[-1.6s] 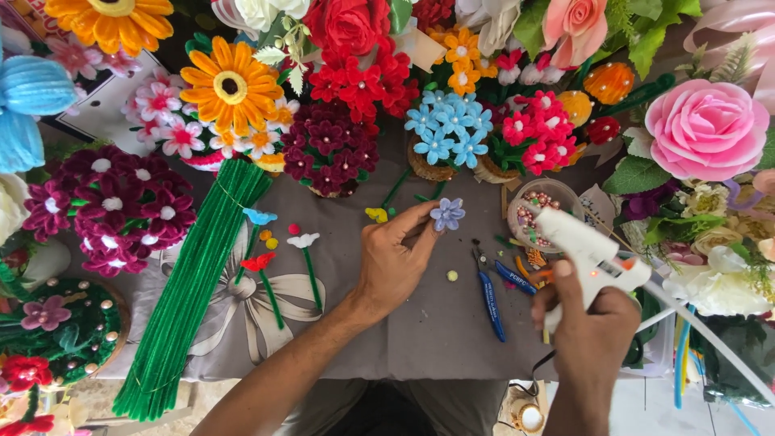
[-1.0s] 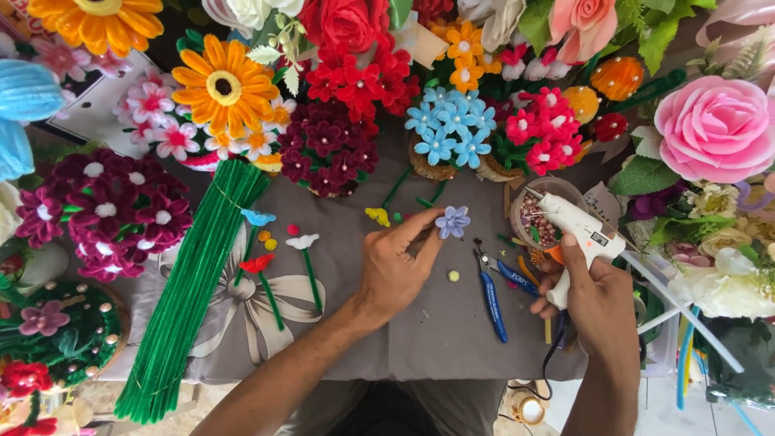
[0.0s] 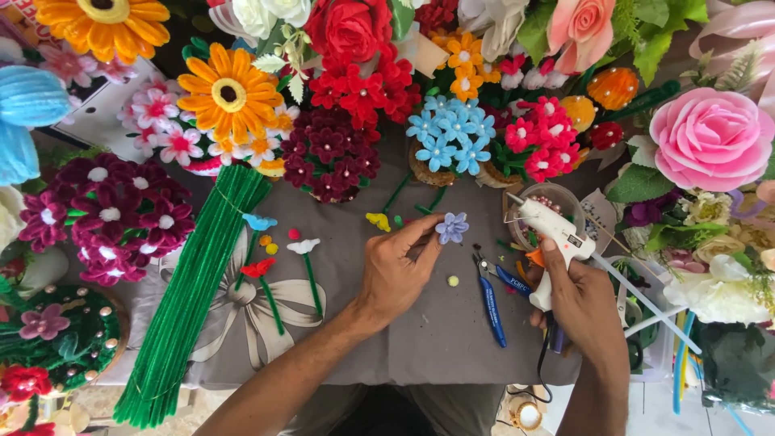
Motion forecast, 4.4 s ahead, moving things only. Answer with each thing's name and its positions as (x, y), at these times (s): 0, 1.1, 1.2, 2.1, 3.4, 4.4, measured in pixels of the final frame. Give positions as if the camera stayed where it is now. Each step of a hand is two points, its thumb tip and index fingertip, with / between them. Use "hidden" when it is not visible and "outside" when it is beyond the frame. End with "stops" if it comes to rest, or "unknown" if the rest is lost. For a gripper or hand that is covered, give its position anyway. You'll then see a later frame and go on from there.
white hot glue gun: (558, 235) (535, 267) (535, 266) (592, 261) (594, 228) (596, 230)
right hand: (544, 241)/(528, 292) (522, 296)/(568, 267) (523, 299)/(564, 269) (569, 301)/(621, 270) (563, 253)/(614, 246) (591, 265)/(626, 262)

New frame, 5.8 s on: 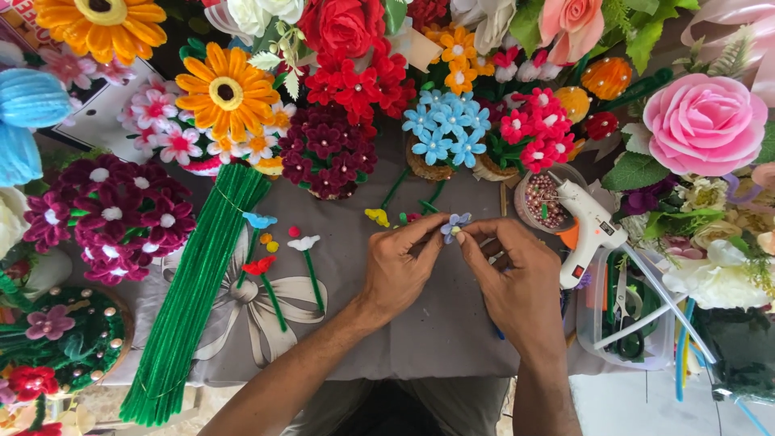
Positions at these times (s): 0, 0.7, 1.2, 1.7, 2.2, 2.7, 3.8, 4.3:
lavender pipe-cleaner flower: (455, 226) (454, 225) (454, 226) (453, 227) (451, 228) (458, 232) (462, 225) (372, 247)
pale yellow pom-pom: (455, 230) (455, 226) (452, 225) (453, 227) (456, 230) (459, 233) (460, 227) (370, 248)
left hand: (442, 230)/(451, 215) (443, 228)/(451, 211) (440, 232)/(451, 217) (442, 230)/(451, 215) (442, 234)/(453, 220) (444, 235)/(457, 221) (451, 247)/(457, 220) (269, 269)/(295, 276)
right hand: (463, 233)/(463, 233) (467, 238)/(464, 235) (462, 234)/(456, 229) (470, 234)/(468, 230) (457, 232)/(453, 228) (478, 220)/(477, 214) (456, 253)/(450, 258) (390, 290)/(387, 280)

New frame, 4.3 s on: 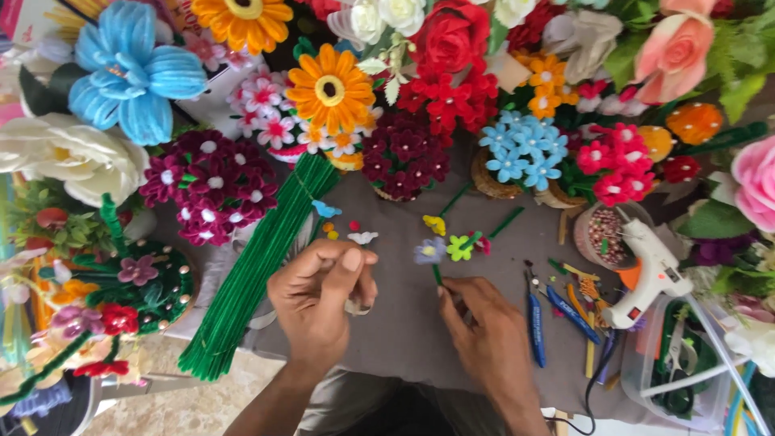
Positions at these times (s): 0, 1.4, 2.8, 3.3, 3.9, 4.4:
white hot glue gun: (654, 264) (654, 264) (650, 264) (685, 360) (575, 359) (567, 345)
lavender pipe-cleaner flower: (429, 251) (418, 233) stops
white pipe-cleaner flower: (362, 237) (421, 295) (475, 288) (478, 293) (508, 275) (518, 272)
left hand: (354, 252)/(372, 263) (421, 308)/(413, 294) (465, 299)/(462, 277) (470, 304)/(474, 279) (495, 282)/(502, 259) (504, 277)/(513, 259)
right hand: (442, 295)/(439, 284) (470, 317)/(476, 314) (618, 290)/(631, 303) (624, 358)/(634, 324) (555, 371)/(553, 353) (554, 364)/(558, 359)

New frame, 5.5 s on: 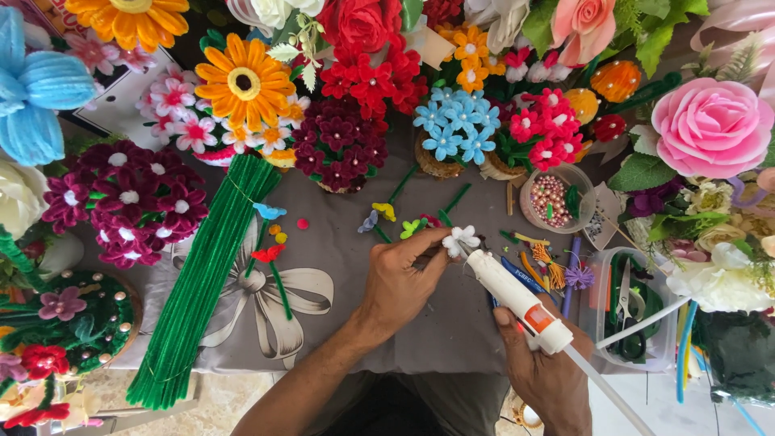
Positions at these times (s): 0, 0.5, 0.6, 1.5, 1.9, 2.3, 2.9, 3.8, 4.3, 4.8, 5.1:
white hot glue gun: (517, 299) (518, 297) (518, 297) (585, 280) (518, 270) (521, 257) (514, 250) stops
white pipe-cleaner flower: (460, 241) (460, 240) (460, 240) (433, 257) (382, 265) (336, 256) (264, 228) (257, 232) (322, 253) (371, 265) (373, 263)
pinkish-red pom-pom: (303, 224) (303, 224) (303, 224) (303, 224) (303, 224) (303, 224) hidden hidden (353, 292) (367, 269) (368, 263)
left hand: (449, 248)/(453, 230) (448, 246)/(451, 230) (449, 247)/(451, 229) (434, 266)/(432, 239) (384, 274)/(374, 249) (338, 262)/(329, 245) (265, 239)/(260, 220) (249, 239)/(248, 227) (316, 262)/(317, 246) (363, 269)/(367, 250) (364, 266)/(369, 249)
right hand: (500, 318)/(513, 315) (500, 317)/(514, 308) (502, 315)/(513, 312) (559, 293)/(545, 295) (501, 271)/(482, 314) (508, 260)/(513, 332) (517, 260)/(537, 310) (311, 235)/(306, 228) (355, 295)/(355, 291) (372, 275)/(373, 266) (372, 269)/(373, 258)

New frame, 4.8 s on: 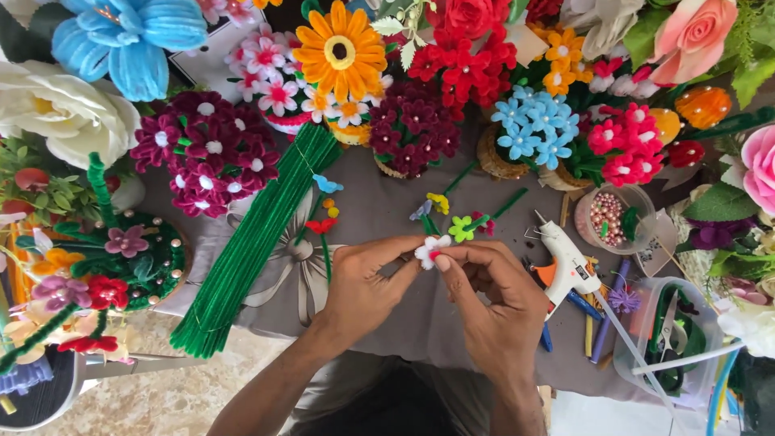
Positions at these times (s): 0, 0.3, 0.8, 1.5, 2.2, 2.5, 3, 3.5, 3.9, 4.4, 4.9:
white hot glue gun: (568, 263) (568, 263) (568, 263) (568, 263) (568, 263) (568, 263) (568, 263) (568, 263) (568, 263) (600, 277) (688, 338)
white pipe-cleaner flower: (432, 252) (433, 250) (434, 247) (429, 245) (417, 219) (451, 198) (465, 212) stops
red pipe-cleaner flower: (321, 225) (321, 225) (321, 225) (321, 225) (321, 225) (321, 225) (322, 225) (335, 220) (377, 229) (435, 253) (464, 257)
pinkish-red pom-pom: (435, 254) (433, 248) (433, 247) (430, 246) (419, 220) hidden hidden hidden hidden hidden hidden
left hand: (424, 255)/(432, 237) (424, 252)/(433, 236) (420, 252)/(428, 233) (415, 250)/(424, 233) (422, 239)/(423, 242) (391, 238)/(381, 232) (337, 258)/(318, 254) (334, 238)/(328, 236) (382, 254)/(382, 248) (436, 275)/(440, 268) (465, 275)/(475, 259)
right hand: (441, 261)/(441, 252) (439, 255)/(441, 245) (440, 264)/(443, 247) (434, 266)/(435, 251) (410, 272)/(407, 281) (435, 253)/(434, 260) (450, 269)/(453, 276) (579, 297)/(583, 317) (562, 292)/(572, 315) (569, 293)/(568, 304) (633, 338)/(612, 338)

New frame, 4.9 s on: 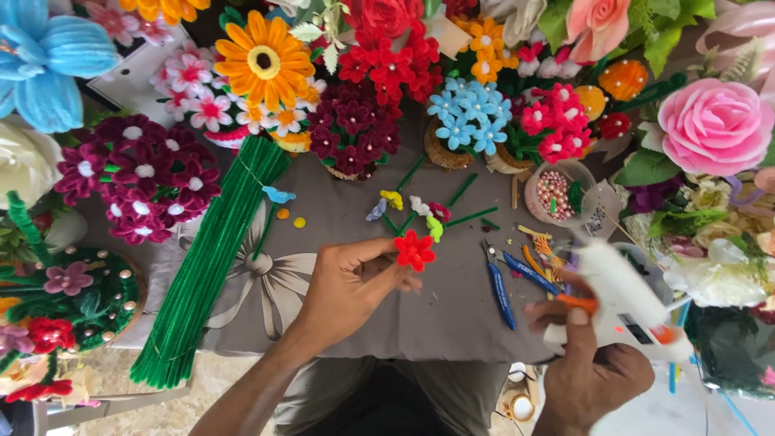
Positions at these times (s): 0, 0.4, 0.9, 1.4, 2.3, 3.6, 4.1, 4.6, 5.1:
white hot glue gun: (624, 297) (509, 295) (476, 288) (474, 283) (474, 282) (563, 260) (621, 250) (611, 232) (606, 234)
red pipe-cleaner flower: (414, 249) (405, 231) (398, 226) (401, 227) (400, 225) (402, 226) (405, 229) stops
left hand: (415, 267)/(424, 250) (408, 237)/(415, 213) (398, 230)/(406, 212) (397, 228)/(408, 212) (399, 230)/(407, 210) (402, 234)/(407, 213) (406, 235)/(413, 218) stops
right hand: (577, 304)/(561, 307) (491, 311)/(485, 293) (460, 310)/(478, 296) (458, 305)/(481, 285) (458, 305)/(484, 285) (540, 277)/(521, 291) (603, 254)/(567, 296) (602, 240)/(586, 312) (591, 245)/(589, 306)

